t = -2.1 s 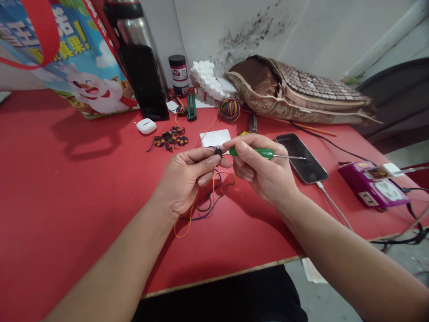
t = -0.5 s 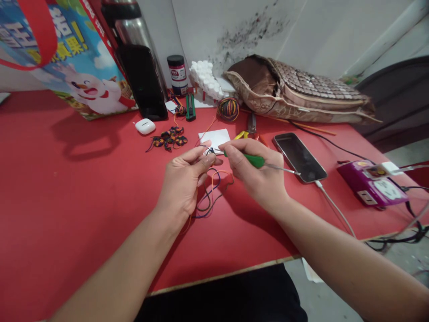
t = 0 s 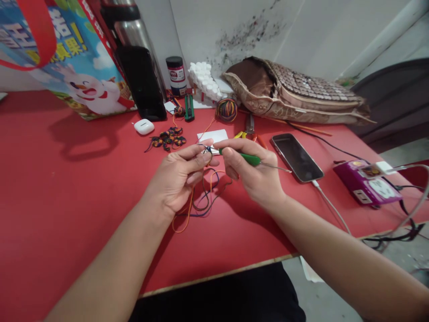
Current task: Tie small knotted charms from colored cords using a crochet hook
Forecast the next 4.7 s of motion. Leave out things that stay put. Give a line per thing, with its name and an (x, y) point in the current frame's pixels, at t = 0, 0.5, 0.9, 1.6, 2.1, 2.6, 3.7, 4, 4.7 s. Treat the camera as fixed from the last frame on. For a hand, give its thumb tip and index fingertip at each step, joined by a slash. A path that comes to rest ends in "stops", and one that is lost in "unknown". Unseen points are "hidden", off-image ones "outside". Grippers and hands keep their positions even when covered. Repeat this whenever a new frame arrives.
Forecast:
green-handled crochet hook: (244, 157) (247, 152) (254, 151) (253, 148) (248, 152) (224, 139) (190, 139) (194, 136) (186, 127)
multicolored cord with knotted end: (208, 151) (205, 152) (203, 159) (214, 160) (217, 165) (219, 169) (202, 159) (201, 160) (204, 153)
left hand: (217, 154)/(216, 154) (211, 156)/(213, 145) (210, 165)/(214, 152) (228, 169)/(227, 154) (236, 174)/(232, 170) (231, 159)/(228, 168) (208, 148)/(206, 155) (208, 147)/(204, 157) (205, 136)/(206, 152)
right hand: (223, 149)/(214, 149) (228, 143)/(221, 146) (234, 144)/(227, 150) (237, 138)/(229, 148) (229, 146)/(225, 157) (227, 139)/(224, 147) (205, 154)/(210, 165) (207, 150)/(212, 162) (201, 157)/(208, 161)

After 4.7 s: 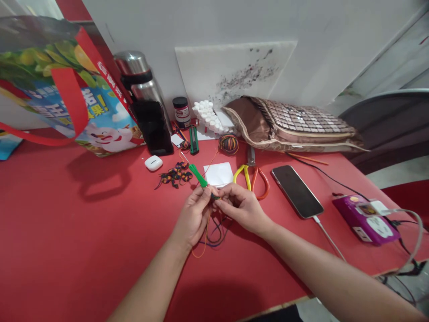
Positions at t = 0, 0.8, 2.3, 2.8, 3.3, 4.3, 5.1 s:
green-handled crochet hook: (198, 176) (202, 173) (195, 183) (203, 189) (206, 190) (207, 194) (192, 187)
multicolored cord with knotted end: (214, 198) (215, 201) (219, 202) stops
left hand: (216, 187)/(217, 197) (215, 189)/(215, 201) (221, 202)/(220, 195) (227, 209)/(224, 201) (226, 211)/(224, 203) (226, 213)/(224, 208) (226, 206)/(220, 201)
right hand: (213, 202)/(217, 201) (215, 213)/(220, 204) (222, 206)/(226, 203) (225, 199)/(224, 193) (225, 199)/(226, 197) (222, 204)/(223, 200) (224, 206)/(227, 203)

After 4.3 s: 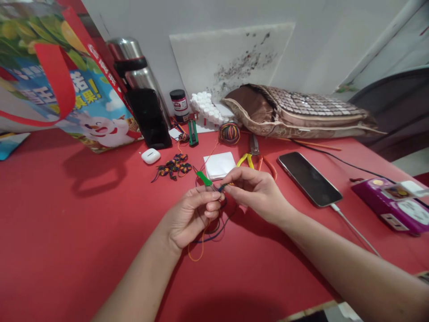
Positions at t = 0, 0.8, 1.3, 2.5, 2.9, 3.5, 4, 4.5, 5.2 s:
green-handled crochet hook: (204, 179) (187, 171) (193, 170) (220, 176) (239, 170) (260, 172) (255, 178) (253, 175) (226, 155)
multicolored cord with knotted end: (222, 189) (222, 188) (225, 187) (239, 215) (239, 211) (229, 199) (226, 198) (230, 200) (222, 185)
left hand: (226, 197)/(224, 194) (226, 191)/(219, 186) (229, 191)/(224, 186) (243, 215)/(242, 217) (249, 217)/(250, 208) (238, 203)/(226, 206) (233, 205)/(230, 197) (238, 195)/(241, 202) (229, 179)/(223, 180)
right hand: (222, 190)/(223, 186) (224, 192)/(227, 188) (226, 188)/(229, 181) (224, 194)/(217, 186) (228, 189)/(232, 187) (234, 186)/(236, 184) (229, 192)/(228, 190) (229, 189)/(229, 189) (217, 193)/(223, 188)

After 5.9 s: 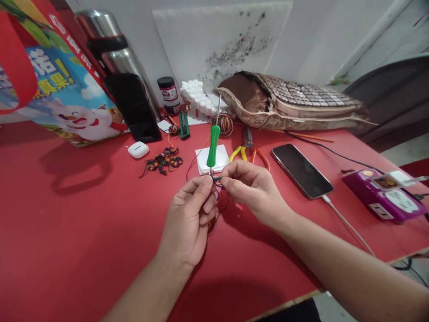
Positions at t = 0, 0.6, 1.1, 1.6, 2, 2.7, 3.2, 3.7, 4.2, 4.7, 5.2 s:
green-handled crochet hook: (213, 146) (204, 148) (197, 157) (192, 160) (199, 159) (195, 163) (194, 167) (191, 165) (186, 167) (186, 169) (182, 168)
left hand: (223, 178)/(213, 188) (215, 176)/(206, 185) (221, 181)/(215, 186) (222, 182)/(214, 185) (229, 190)/(220, 187) (228, 191)/(217, 186) (227, 192)/(215, 187) (227, 192)/(217, 185) (228, 189)/(216, 184) (229, 190)/(215, 186) (221, 186)/(214, 183)
right hand: (220, 182)/(224, 184) (212, 179)/(217, 180) (216, 175)/(220, 177) (218, 175)/(220, 175) (221, 175)/(224, 177) (219, 179)/(220, 179) (217, 180)/(223, 182) (220, 182)/(221, 178) (221, 181)/(223, 175) (220, 178)/(223, 178) (223, 177)/(221, 173)

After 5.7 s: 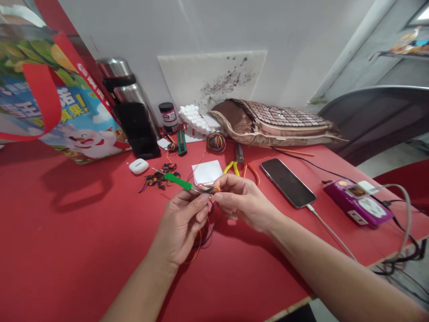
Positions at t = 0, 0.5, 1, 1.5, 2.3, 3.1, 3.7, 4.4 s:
left hand: (218, 195)/(208, 194) (217, 194)/(204, 198) (224, 198)/(213, 200) (222, 198)/(209, 200) (217, 198)/(209, 194) (220, 199)/(213, 195) (225, 200)/(215, 201) (224, 200)/(213, 203)
right hand: (213, 196)/(218, 193) (216, 186)/(220, 195) (211, 192)/(214, 193) (212, 194)/(218, 196) (214, 196)/(218, 195) (217, 195)/(222, 193) (214, 193)/(222, 191) (214, 199)/(216, 195)

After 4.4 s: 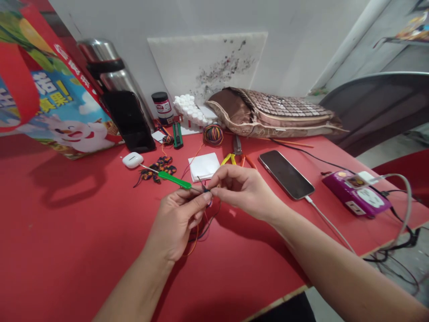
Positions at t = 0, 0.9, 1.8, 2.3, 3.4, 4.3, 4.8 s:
green-handled crochet hook: (175, 180) (167, 181) (209, 190) (235, 180) (244, 181) (246, 177) (247, 181)
multicolored cord with knotted end: (206, 191) (205, 188) (228, 225) (218, 200) (209, 187) (211, 190) (211, 198)
left hand: (220, 193)/(209, 196) (215, 191)/(202, 191) (236, 230)/(232, 231) (224, 202)/(219, 202) (216, 189)/(217, 200) (214, 192)/(212, 192) (205, 191)/(203, 193)
right hand: (209, 192)/(211, 188) (210, 190)/(216, 187) (206, 201)/(204, 192) (222, 181)/(223, 185) (217, 185)/(214, 181) (227, 183)/(219, 183) (223, 192)/(220, 191)

